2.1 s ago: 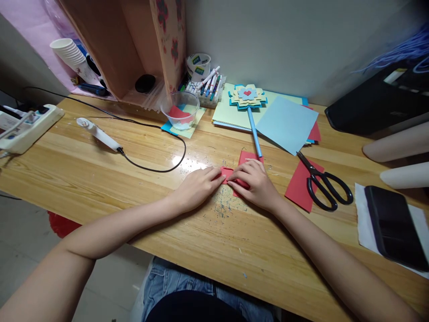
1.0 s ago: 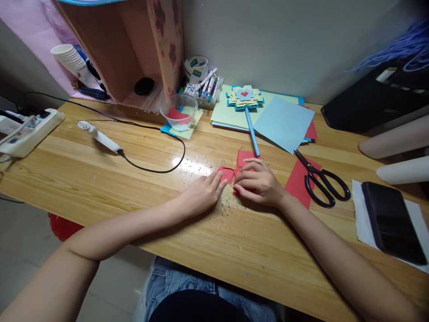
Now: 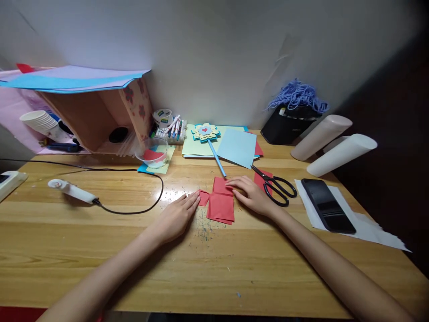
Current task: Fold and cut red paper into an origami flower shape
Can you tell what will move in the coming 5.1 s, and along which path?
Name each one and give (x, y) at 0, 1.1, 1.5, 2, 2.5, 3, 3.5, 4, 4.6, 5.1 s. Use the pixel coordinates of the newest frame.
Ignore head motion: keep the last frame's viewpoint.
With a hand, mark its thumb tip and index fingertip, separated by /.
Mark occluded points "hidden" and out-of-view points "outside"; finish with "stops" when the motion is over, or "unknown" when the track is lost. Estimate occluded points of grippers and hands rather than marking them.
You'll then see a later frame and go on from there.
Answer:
red folded origami paper: (219, 199) (216, 204) (217, 204) (218, 204) (220, 191) (220, 192) (220, 190) stops
left hand: (189, 212)/(202, 199) (221, 233)/(221, 214) (216, 217)/(213, 220) (219, 233)/(221, 212) (212, 186)/(211, 183) (233, 226)/(224, 216) (232, 218)/(232, 211) (230, 212)/(235, 206) (230, 214)/(230, 213) (229, 204)/(227, 203)
right hand: (235, 190)/(227, 186) (232, 199)/(233, 201) (238, 201)/(233, 199) (232, 208)/(227, 207) (239, 215)/(238, 203) (239, 214)/(237, 212) (242, 211)/(237, 210) (240, 212)/(236, 212) (240, 209)/(239, 212) (239, 204)/(244, 208)

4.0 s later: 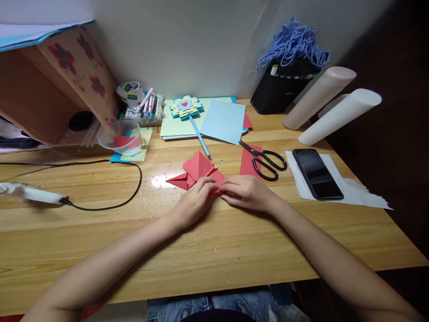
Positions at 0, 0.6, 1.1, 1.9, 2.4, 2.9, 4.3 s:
left hand: (214, 196)/(219, 188) (214, 197)/(214, 196) (212, 187)/(210, 186) (210, 188)/(212, 181) (211, 187)/(213, 187) (211, 187)/(214, 187) (204, 191)/(215, 191)
right hand: (224, 193)/(222, 194) (225, 191)/(224, 193) (224, 186)/(230, 189) (226, 185)/(232, 190) (228, 184)/(233, 184) (228, 192)/(221, 190) (220, 175)/(217, 172)

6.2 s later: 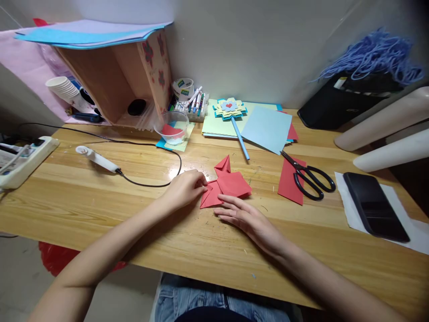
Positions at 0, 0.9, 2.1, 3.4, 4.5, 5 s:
left hand: (205, 188)/(205, 187) (205, 197)/(208, 189) (210, 202)/(203, 201) (211, 196)/(204, 197) (211, 196)/(206, 192) (211, 194)/(208, 190)
right hand: (230, 209)/(220, 198) (224, 201)/(227, 205) (217, 192)/(217, 195) (216, 190)/(218, 193) stops

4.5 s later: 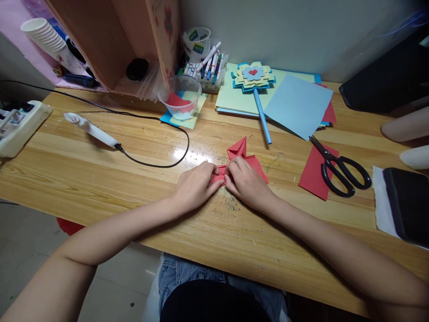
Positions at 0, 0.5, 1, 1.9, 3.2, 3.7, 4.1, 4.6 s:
left hand: (221, 181)/(215, 177) (221, 180)/(217, 175) (223, 182)/(218, 175) (224, 182)/(218, 175) (210, 190)/(220, 174) (210, 191)/(220, 174) (221, 188)/(219, 174) (222, 188)/(220, 184)
right hand: (227, 174)/(226, 176) (227, 174)/(226, 176) (227, 174)/(225, 175) (229, 175)/(231, 178) (231, 182)/(224, 180) (232, 190)/(222, 188) (233, 189)/(220, 188) (234, 190)/(229, 190)

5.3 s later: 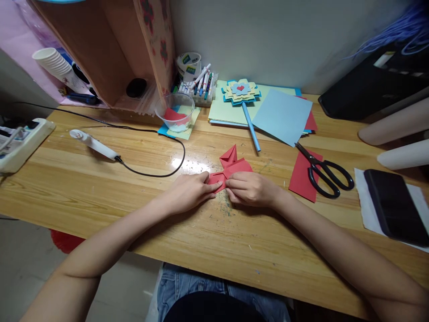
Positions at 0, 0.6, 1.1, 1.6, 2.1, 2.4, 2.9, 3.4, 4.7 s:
red folded origami paper: (229, 171) (235, 176) (231, 163) (257, 170) (263, 174) (263, 176) (285, 166) (274, 176) (264, 170)
left hand: (217, 195)/(218, 189) (214, 192)/(225, 186) (225, 167)/(232, 164) (265, 168)/(254, 170) (267, 168)/(253, 170) (268, 168)/(255, 175) (273, 146)/(263, 190) (274, 165)/(273, 176) (270, 170)/(264, 175)
right hand: (228, 190)/(230, 195) (241, 170)/(242, 163) (251, 149)/(242, 153) (269, 167)/(271, 173) (275, 171)/(274, 175) (275, 173)/(272, 173) (327, 175)/(318, 169) (313, 188)/(300, 176) (283, 167)/(278, 170)

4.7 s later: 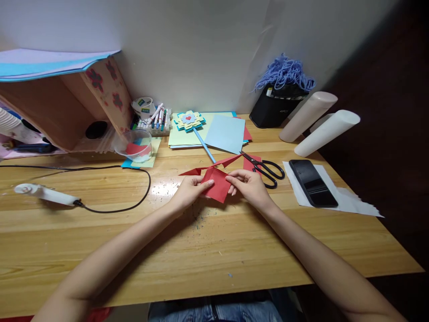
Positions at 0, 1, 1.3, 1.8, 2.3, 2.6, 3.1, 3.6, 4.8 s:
red folded origami paper: (214, 182) (215, 143) (211, 136) (206, 134) (209, 139) (209, 141) (207, 140) (208, 140) (214, 149)
black scissors: hidden (257, 168) (260, 157) (235, 189) (236, 189) (236, 189) (232, 189) stops
left hand: (217, 181)/(218, 185) (216, 150)/(217, 153) (212, 142)/(211, 148) (206, 140)/(207, 147) (211, 146)/(210, 152) (210, 146)/(209, 153) (208, 145)/(208, 151) (209, 146)/(208, 153) (218, 154)/(213, 161)
right hand: (225, 176)/(226, 179) (262, 174)/(265, 169) (255, 163)/(261, 164) (248, 187)/(222, 194) (247, 189)/(225, 196) (245, 190)/(226, 196) (233, 193)/(226, 196) (233, 192)/(226, 196) (227, 190)/(224, 196)

